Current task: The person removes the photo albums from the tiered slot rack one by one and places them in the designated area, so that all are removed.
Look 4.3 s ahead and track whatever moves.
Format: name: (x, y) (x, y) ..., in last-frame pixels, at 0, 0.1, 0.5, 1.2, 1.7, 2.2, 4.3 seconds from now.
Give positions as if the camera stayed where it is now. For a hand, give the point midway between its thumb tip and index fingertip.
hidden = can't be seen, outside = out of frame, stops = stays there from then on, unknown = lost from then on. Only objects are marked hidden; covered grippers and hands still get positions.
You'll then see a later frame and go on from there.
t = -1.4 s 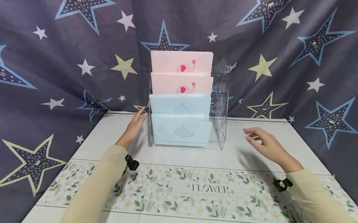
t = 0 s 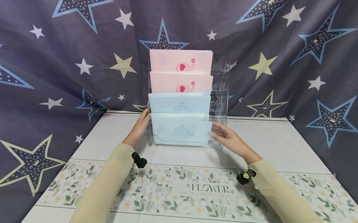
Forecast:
right hand: (208, 128) (207, 128) (206, 127) (201, 126) (194, 130) (196, 127) unknown

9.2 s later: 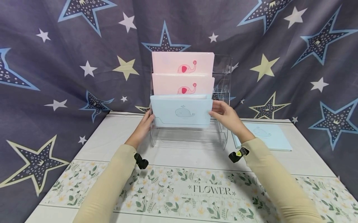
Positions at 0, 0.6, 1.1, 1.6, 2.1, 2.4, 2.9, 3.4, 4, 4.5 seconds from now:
blue whale photo album: (182, 112) (181, 112) (181, 112) (181, 112) (181, 112) (181, 112) (183, 106) (192, 98) (210, 100) (236, 106)
right hand: (206, 107) (202, 110) (196, 109) (196, 108) (196, 108) (197, 107) (200, 102) (209, 94) (229, 94) (252, 100)

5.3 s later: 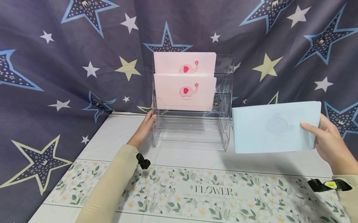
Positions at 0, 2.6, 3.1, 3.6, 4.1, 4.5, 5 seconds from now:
blue whale photo album: (276, 128) hidden hidden (298, 168) stops

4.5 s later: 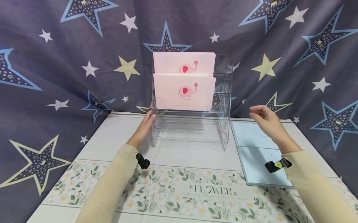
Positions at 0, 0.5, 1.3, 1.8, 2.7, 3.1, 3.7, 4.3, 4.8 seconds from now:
pink elephant photo album: (184, 93) (184, 93) (184, 93) (183, 93) (182, 94) (182, 93) (185, 86) (191, 86) (199, 96)
right hand: (246, 111) (218, 97) (210, 91) (206, 93) (196, 88) (196, 87) (200, 80) (208, 78) (217, 86)

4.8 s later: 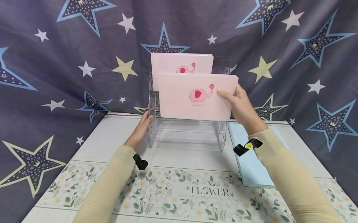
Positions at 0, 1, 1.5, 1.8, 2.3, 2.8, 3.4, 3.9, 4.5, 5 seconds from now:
pink elephant photo album: (197, 97) (207, 142) (209, 158) (209, 163) (207, 167) stops
right hand: (215, 87) (221, 127) (221, 145) (219, 151) (219, 154) (223, 157) (227, 151) (228, 138) (227, 114) (215, 97)

